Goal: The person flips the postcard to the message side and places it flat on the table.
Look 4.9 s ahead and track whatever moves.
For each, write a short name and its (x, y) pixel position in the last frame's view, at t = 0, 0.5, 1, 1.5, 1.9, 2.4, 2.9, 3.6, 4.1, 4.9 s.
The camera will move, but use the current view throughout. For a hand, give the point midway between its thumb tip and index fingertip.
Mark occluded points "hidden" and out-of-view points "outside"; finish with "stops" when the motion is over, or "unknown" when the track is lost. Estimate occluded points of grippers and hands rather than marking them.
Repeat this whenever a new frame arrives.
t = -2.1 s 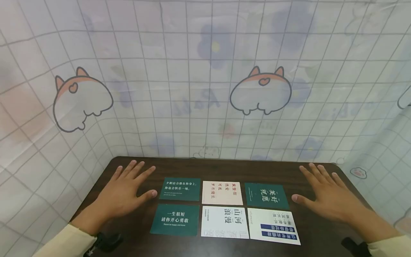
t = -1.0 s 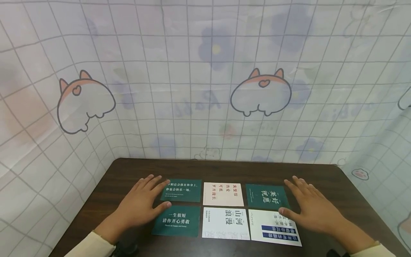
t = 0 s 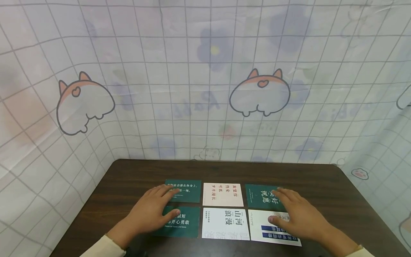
left hand: (180, 198) (184, 200) (187, 203) (191, 205) (194, 205) (197, 207) (199, 209) (202, 211) (204, 212) (207, 214)
right hand: (266, 202) (261, 204) (257, 206) (253, 208) (250, 209) (248, 210) (245, 212) (241, 214) (239, 216) (240, 219)

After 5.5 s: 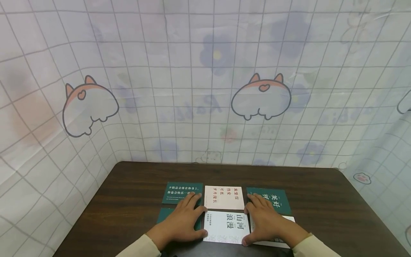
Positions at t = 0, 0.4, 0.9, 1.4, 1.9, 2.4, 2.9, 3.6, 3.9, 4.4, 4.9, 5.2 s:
white postcard with large green 山河浪漫 lettering and handwritten back: (227, 227) (227, 227) (227, 226) (228, 225) (228, 225) (228, 219) (227, 217) (227, 216) (226, 217) (226, 219) (226, 223) (225, 225)
left hand: (208, 217) (208, 216) (208, 216) (206, 213) (206, 209) (205, 208) (203, 209) (204, 211) (202, 212) (205, 216) (206, 220) (207, 221)
right hand: (241, 224) (241, 224) (242, 223) (243, 220) (245, 213) (247, 216) (246, 216) (245, 216) (246, 217) (245, 218) (244, 223) (243, 224)

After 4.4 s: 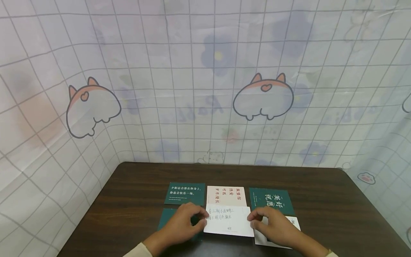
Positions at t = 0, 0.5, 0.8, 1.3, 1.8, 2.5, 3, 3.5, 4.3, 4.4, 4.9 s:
left hand: (208, 216) (209, 220) (209, 222) (210, 225) (211, 225) (207, 224) (204, 221) (199, 220) (191, 216) (189, 216) (187, 216)
right hand: (247, 218) (246, 223) (245, 224) (244, 226) (245, 227) (244, 226) (245, 224) (246, 224) (236, 220) (235, 220) (228, 218)

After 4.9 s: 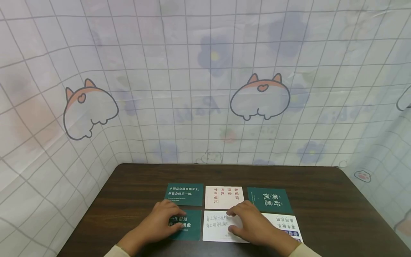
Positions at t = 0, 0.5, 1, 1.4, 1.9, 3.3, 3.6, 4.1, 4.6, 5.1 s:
left hand: (186, 217) (183, 217) (179, 217) (176, 216) (171, 214) (163, 214) stops
right hand: (226, 218) (220, 218) (215, 217) (212, 216) (208, 216) (199, 215) stops

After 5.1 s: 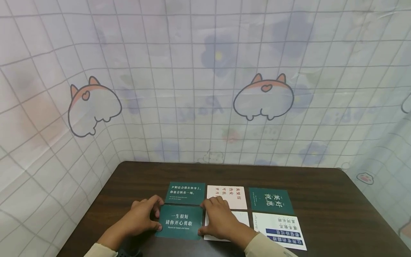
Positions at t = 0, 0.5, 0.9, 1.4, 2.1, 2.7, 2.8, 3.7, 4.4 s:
dark green 一生很短 postcard with white back: (179, 222) (179, 221) (179, 219) (179, 215) (179, 211) (179, 213) (179, 214) (180, 218) (179, 222)
left hand: (165, 213) (163, 207) (162, 207) (160, 206) (160, 206) (158, 207) (159, 207) (164, 214) (164, 219)

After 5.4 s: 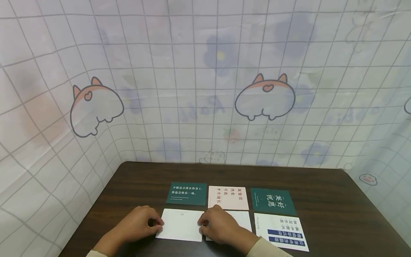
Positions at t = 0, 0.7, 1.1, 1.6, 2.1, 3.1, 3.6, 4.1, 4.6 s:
left hand: (164, 224) (171, 219) (181, 219) (188, 216) (193, 214) (206, 218) (212, 220) (218, 220) (224, 220)
right hand: (199, 224) (205, 221) (214, 219) (222, 218) (229, 218) (244, 218) (250, 220) (255, 220) (262, 222)

